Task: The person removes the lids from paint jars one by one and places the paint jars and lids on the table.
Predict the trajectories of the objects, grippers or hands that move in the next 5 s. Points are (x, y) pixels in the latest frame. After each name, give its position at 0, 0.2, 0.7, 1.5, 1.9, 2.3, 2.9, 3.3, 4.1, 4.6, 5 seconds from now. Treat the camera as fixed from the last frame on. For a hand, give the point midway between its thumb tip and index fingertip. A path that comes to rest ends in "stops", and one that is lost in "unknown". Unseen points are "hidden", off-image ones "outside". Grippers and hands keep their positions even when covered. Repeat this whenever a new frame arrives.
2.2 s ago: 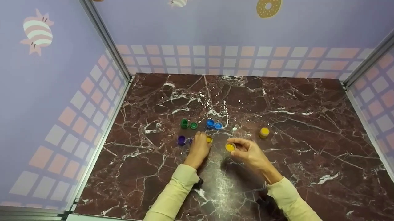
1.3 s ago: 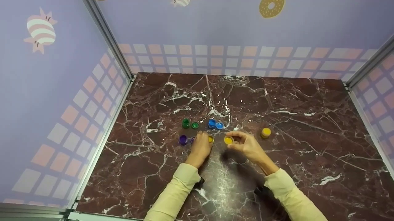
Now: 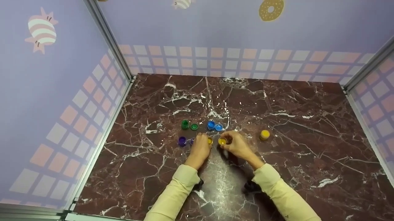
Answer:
right hand: (219, 139) (218, 141) (219, 141) (216, 142) (215, 142) (215, 142) (215, 140) (223, 139) (247, 132) (259, 127) (259, 129)

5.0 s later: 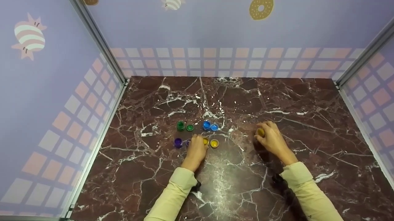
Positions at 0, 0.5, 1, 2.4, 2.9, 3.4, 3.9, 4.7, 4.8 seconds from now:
yellow paint jar: (260, 133) (259, 133) (258, 133) (254, 145) (247, 153) (241, 159) (233, 164) (226, 168) (227, 168)
yellow paint jar lid: (261, 131) (260, 132) (258, 132) (254, 144) (248, 151) (242, 158) (234, 164) (227, 166) (227, 166)
left hand: (203, 141) (204, 141) (203, 141) (202, 146) (214, 154) (221, 161) (223, 163) stops
right hand: (254, 128) (254, 129) (255, 130) (249, 143) (242, 150) (237, 157) (230, 162) (226, 164) (226, 164)

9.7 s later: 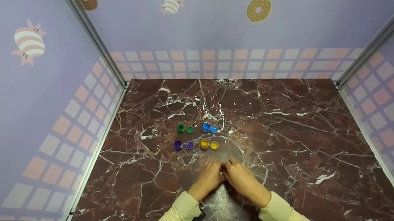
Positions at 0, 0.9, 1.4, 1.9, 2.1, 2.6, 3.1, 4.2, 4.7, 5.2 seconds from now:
right hand: (224, 168) (223, 171) (223, 172) (224, 172) (225, 172) (231, 153) (225, 160) (222, 168) (220, 171) (222, 173)

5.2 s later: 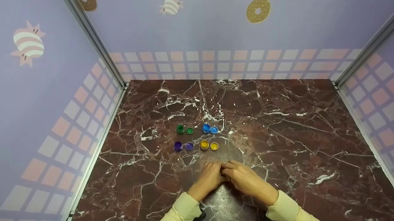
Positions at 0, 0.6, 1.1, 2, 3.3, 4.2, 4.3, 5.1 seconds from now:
right hand: (222, 173) (225, 164) (225, 159) (223, 168) (224, 174) (229, 156) (228, 158) (223, 166)

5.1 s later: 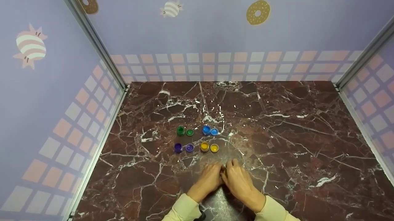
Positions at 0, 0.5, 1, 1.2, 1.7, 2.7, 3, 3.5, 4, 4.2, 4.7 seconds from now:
yellow paint jar: hidden hidden hidden hidden (226, 174) (228, 175) (228, 175) (229, 172) (232, 168) (234, 167) (236, 161)
yellow paint jar lid: hidden hidden hidden hidden (230, 173) (237, 172) (240, 171) (248, 169) (253, 169) (255, 170) (256, 168)
left hand: (221, 171) (220, 172) (220, 173) (220, 173) (225, 173) (226, 173) (226, 173) (228, 170) (231, 166) (232, 165) (234, 159)
right hand: (223, 168) (223, 170) (222, 170) (223, 170) (226, 170) (234, 167) (237, 167) (244, 166) (250, 165) (251, 165) (253, 164)

